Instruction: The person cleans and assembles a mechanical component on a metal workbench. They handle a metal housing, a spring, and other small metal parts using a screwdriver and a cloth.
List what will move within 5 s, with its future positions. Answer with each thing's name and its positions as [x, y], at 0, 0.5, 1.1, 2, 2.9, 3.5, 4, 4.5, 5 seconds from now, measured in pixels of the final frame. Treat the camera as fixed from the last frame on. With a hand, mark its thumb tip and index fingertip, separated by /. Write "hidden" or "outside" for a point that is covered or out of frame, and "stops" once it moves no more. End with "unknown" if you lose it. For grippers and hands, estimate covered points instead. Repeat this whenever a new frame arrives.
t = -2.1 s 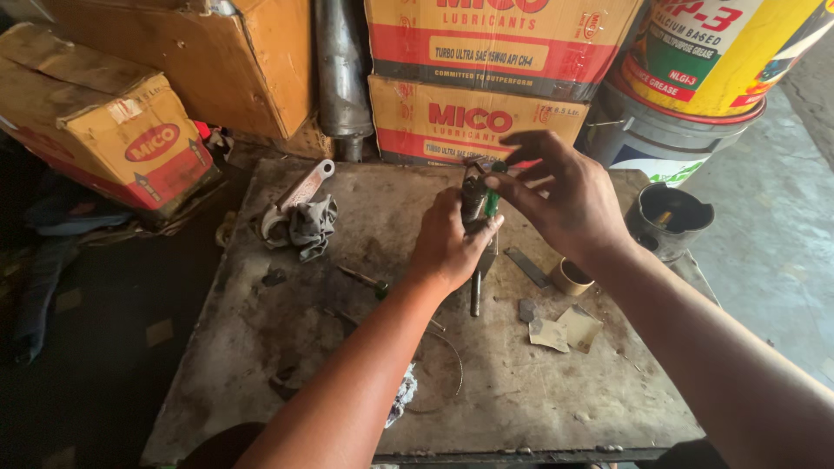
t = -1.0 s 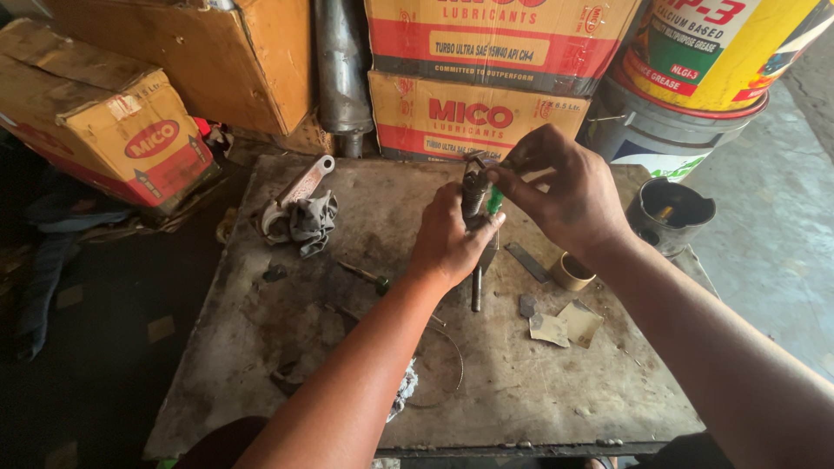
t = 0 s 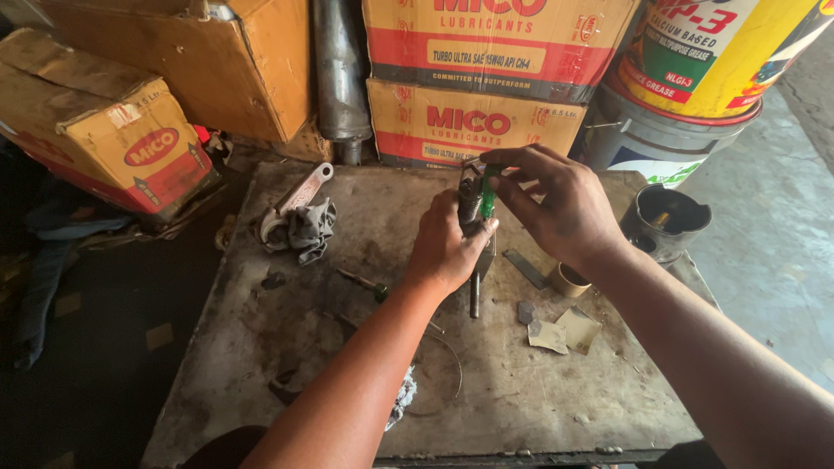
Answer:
right hand: [491, 183]/[488, 156] [495, 186]/[492, 157] [505, 181]/[496, 155] [497, 183]/[487, 158] [506, 171]/[502, 142] [499, 184]/[503, 154] [499, 173]/[517, 149] [510, 164]/[521, 137] [519, 164]/[523, 132]

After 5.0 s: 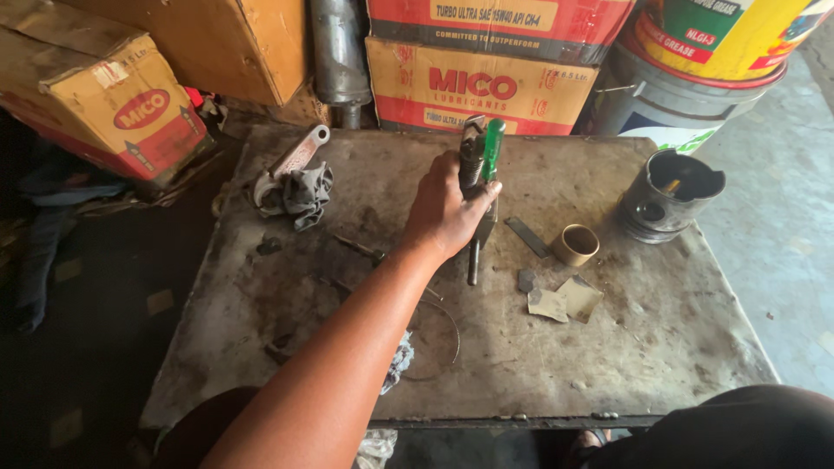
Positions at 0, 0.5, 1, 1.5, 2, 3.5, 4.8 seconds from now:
metal housing with spring-loaded rod: [478, 208] [476, 213] [477, 215] [481, 217] [484, 213] [517, 228] [500, 230]
green-handled screwdriver: [490, 167] [488, 171] [485, 174] [492, 176] [498, 175] [547, 126] [571, 124]
left hand: [497, 186]/[471, 171] [496, 190]/[471, 175] [496, 190]/[473, 170] [493, 198]/[477, 167] [477, 184]/[478, 175] [544, 238]/[522, 197] [524, 198]/[500, 190]
right hand: [529, 128]/[534, 93] [547, 123]/[545, 82] [486, 156]/[476, 113] [504, 159]/[494, 126] [507, 162]/[507, 126] [540, 134]/[541, 113] [614, 86]/[633, 54]

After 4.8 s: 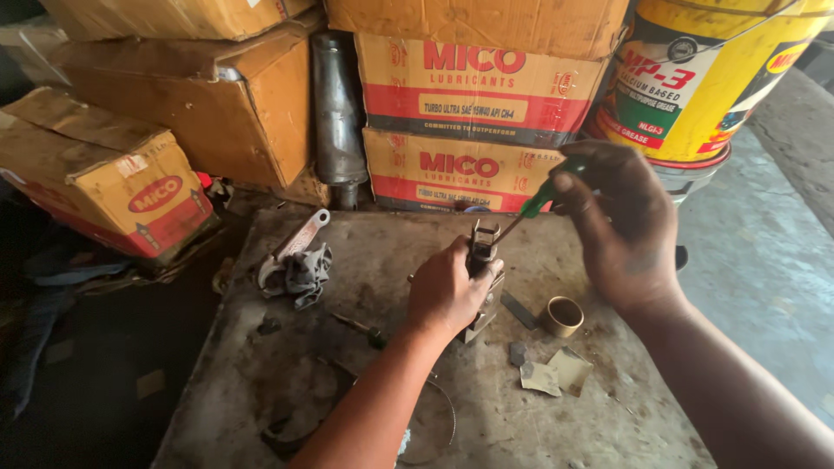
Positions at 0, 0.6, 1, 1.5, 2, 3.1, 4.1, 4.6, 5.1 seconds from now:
metal housing with spring-loaded rod: [481, 293] [471, 300] [454, 294] [449, 286] [459, 285] [457, 283] [452, 269] stops
green-handled screwdriver: [529, 210] [498, 239] [483, 275] [488, 265] [498, 270] [499, 318] [474, 303] [475, 290] [474, 298]
left hand: [500, 264]/[479, 257] [478, 274]/[471, 259] [452, 251]/[444, 246] [444, 237]/[430, 238] [458, 254]/[442, 248] [455, 258]/[438, 258] [454, 242]/[438, 238] [453, 246]/[438, 243] [453, 248]/[440, 247]
right hand: [559, 181]/[572, 156] [515, 217]/[521, 199] [491, 285]/[489, 265] [499, 276]/[493, 257] [500, 280]/[501, 263] [489, 324]/[478, 310] [459, 308]/[463, 259] [463, 300]/[459, 260] [460, 308]/[461, 263]

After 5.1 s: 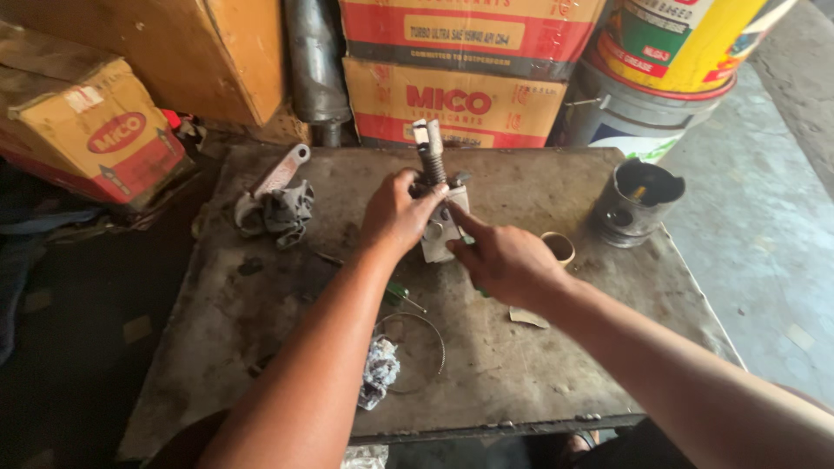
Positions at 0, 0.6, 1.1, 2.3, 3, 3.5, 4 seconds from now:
green-handled screwdriver: [467, 238] [466, 239] [493, 205] [497, 200] [472, 137] [437, 188] [450, 179]
left hand: [445, 188]/[431, 188] [443, 189]/[427, 190] [438, 192]/[427, 197] [430, 194]/[427, 196] [430, 196]/[426, 194] [432, 199]/[424, 180] [444, 198]/[428, 184]
right hand: [453, 248]/[454, 203] [451, 250]/[452, 204] [501, 218]/[487, 200] [495, 217]/[485, 201] [456, 159]/[469, 166] [432, 201]/[441, 181] [445, 195]/[445, 184]

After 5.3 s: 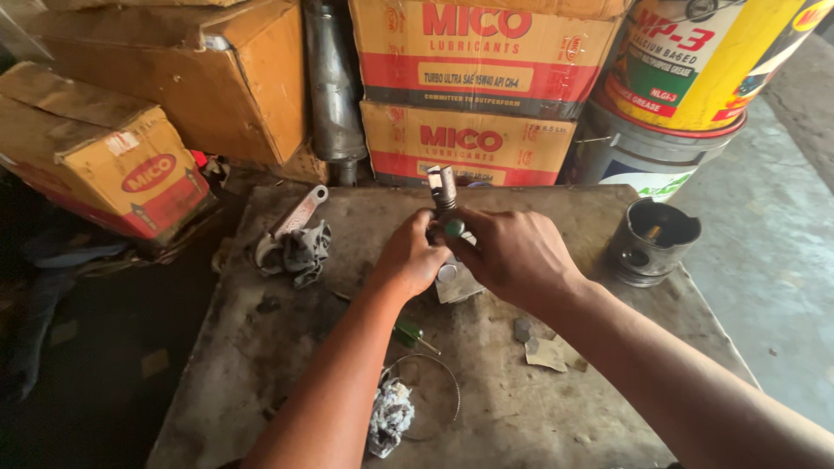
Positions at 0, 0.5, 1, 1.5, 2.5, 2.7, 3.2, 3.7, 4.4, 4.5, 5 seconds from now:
green-handled screwdriver: [452, 229] [456, 211] [518, 203] hidden hidden [508, 296] stops
crumpled white-blue cloth: [390, 417] [390, 417] [390, 417] [390, 417] [412, 292] [479, 172] [490, 175] [457, 217] [468, 185] [458, 187] [464, 238]
left hand: [449, 246]/[442, 222] [454, 245]/[440, 222] [462, 244]/[444, 231] [457, 242]/[436, 232] [406, 133]/[392, 112] [496, 180]/[467, 134] [449, 133]/[505, 154] [383, 143]/[436, 144] [463, 172]/[465, 167] [446, 146]/[474, 176] [431, 181]/[392, 190]
right hand: [445, 243]/[449, 225] [446, 229]/[454, 222] [511, 221]/[525, 234] [450, 281]/[479, 221] [435, 276]/[421, 249] [512, 178]/[499, 156] [504, 173]/[500, 154] [461, 227]/[451, 208] [506, 172]/[499, 133] [481, 212]/[467, 149] [479, 247]/[485, 214]

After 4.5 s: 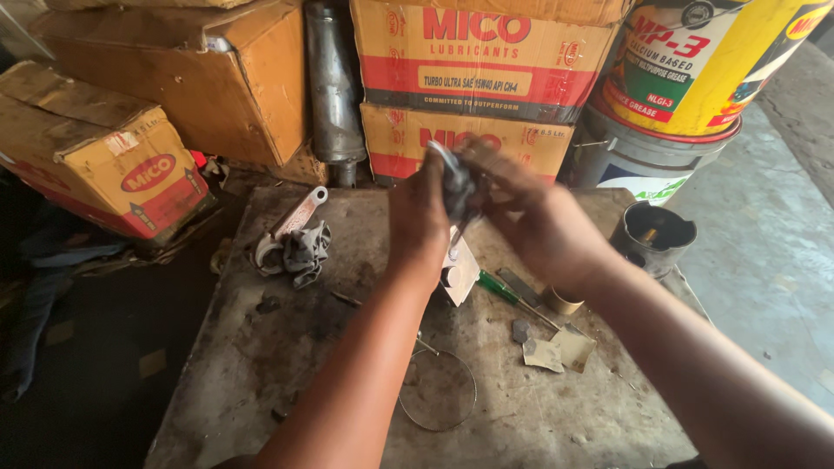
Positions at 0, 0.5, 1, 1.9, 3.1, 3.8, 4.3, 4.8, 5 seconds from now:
metal housing with spring-loaded rod: [456, 268] [456, 268] [442, 271] [445, 253] [433, 265] [440, 257] stops
crumpled white-blue cloth: [457, 185] [462, 236] [454, 251] [464, 309] [446, 243] [463, 310] [474, 313] [459, 313] [458, 324]
left hand: [445, 144]/[473, 174] [430, 179]/[391, 188] [442, 235]/[417, 245] [443, 229]/[420, 251] [432, 225]/[413, 244] [431, 219]/[415, 244] [371, 232]/[355, 243] [394, 321]/[380, 310] [394, 279]/[373, 273]
right hand: [480, 210]/[466, 148] [477, 245]/[483, 212] [460, 255]/[464, 235] [459, 306]/[457, 282] [454, 275]/[451, 265] [455, 320]/[449, 290] [458, 293]/[466, 276] [461, 302]/[458, 288] [487, 298]/[474, 285]

